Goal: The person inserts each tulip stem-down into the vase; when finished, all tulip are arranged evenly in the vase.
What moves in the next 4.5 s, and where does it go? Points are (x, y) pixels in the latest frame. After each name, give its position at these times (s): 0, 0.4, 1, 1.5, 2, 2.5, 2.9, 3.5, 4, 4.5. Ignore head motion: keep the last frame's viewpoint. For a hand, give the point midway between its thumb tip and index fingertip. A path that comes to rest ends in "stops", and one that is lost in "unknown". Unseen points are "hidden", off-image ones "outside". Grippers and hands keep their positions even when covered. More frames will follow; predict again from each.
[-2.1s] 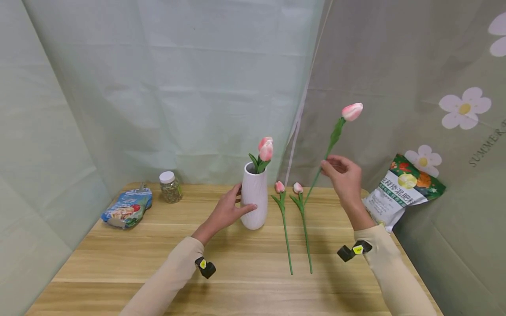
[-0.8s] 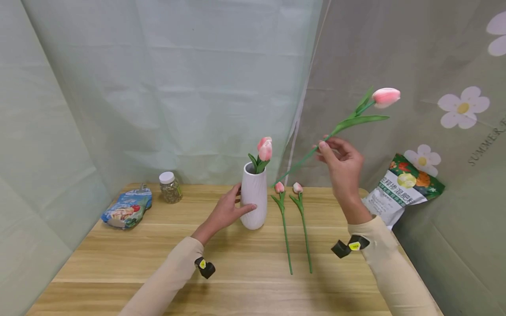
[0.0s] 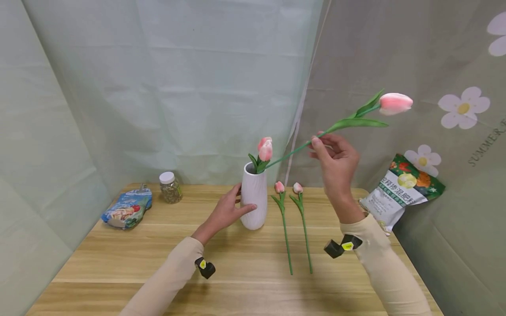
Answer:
pink tulip: (326, 133) (316, 139) (294, 152) (283, 157) (271, 158) (262, 161) (261, 162) (253, 164) stops
right hand: (307, 138) (298, 144) (276, 159) (265, 165) (255, 167) (249, 172) (250, 170) (258, 175) (282, 187) (294, 200)

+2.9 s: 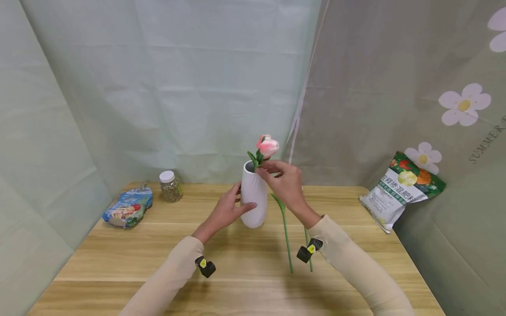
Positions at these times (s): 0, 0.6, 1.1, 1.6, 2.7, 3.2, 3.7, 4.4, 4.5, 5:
pale pink and white tulip: (306, 233) (306, 233) (306, 233) (306, 233) (306, 233) (306, 233) (300, 215) stops
right hand: (249, 169) (257, 174) (282, 186) (294, 198) (297, 215) stops

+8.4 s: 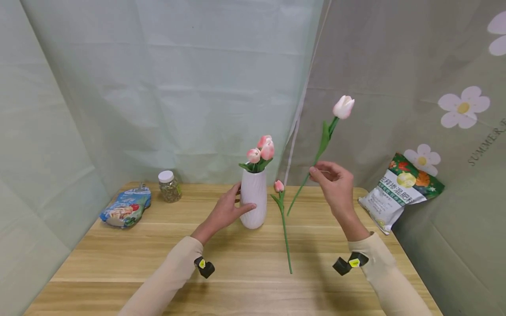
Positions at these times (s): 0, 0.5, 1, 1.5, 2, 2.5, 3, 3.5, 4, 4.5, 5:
pale pink and white tulip: (316, 161) (318, 152) (319, 141) (318, 134) (305, 141) (288, 150) (271, 157) (264, 161) stops
right hand: (305, 167) (303, 158) (303, 146) (299, 140) (286, 149) (269, 161) (256, 168) (251, 173) (251, 173) (252, 173) (270, 186)

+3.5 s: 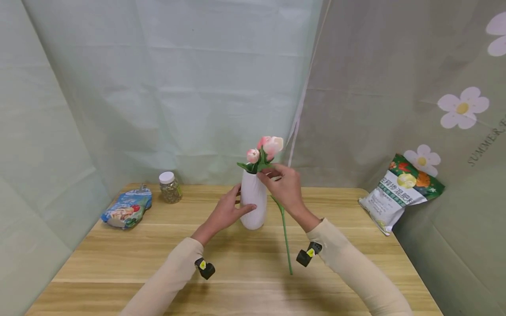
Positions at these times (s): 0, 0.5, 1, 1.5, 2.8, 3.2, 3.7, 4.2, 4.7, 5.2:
right hand: (250, 173) (251, 173) (251, 174) (270, 187) (276, 217) (275, 220) (274, 220) (278, 219) stops

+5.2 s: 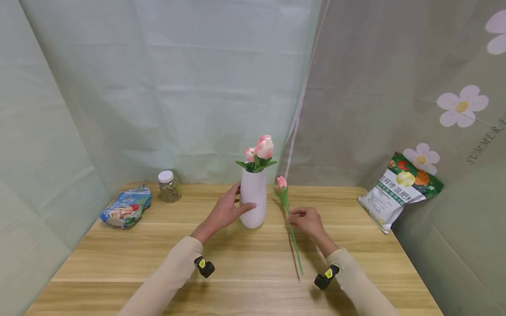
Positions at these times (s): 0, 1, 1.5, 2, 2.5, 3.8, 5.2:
pink tulip: (289, 217) (294, 194) (297, 177) (303, 158) (311, 143) (316, 118) (305, 119)
right hand: (281, 216) (286, 197) (288, 179) (293, 162) (299, 146) (303, 120) (291, 122)

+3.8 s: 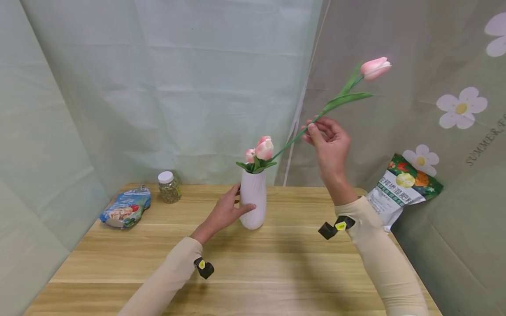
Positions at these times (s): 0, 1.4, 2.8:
pink tulip: (316, 119) (305, 120) (274, 155)
right hand: (303, 121) (290, 123) (258, 165)

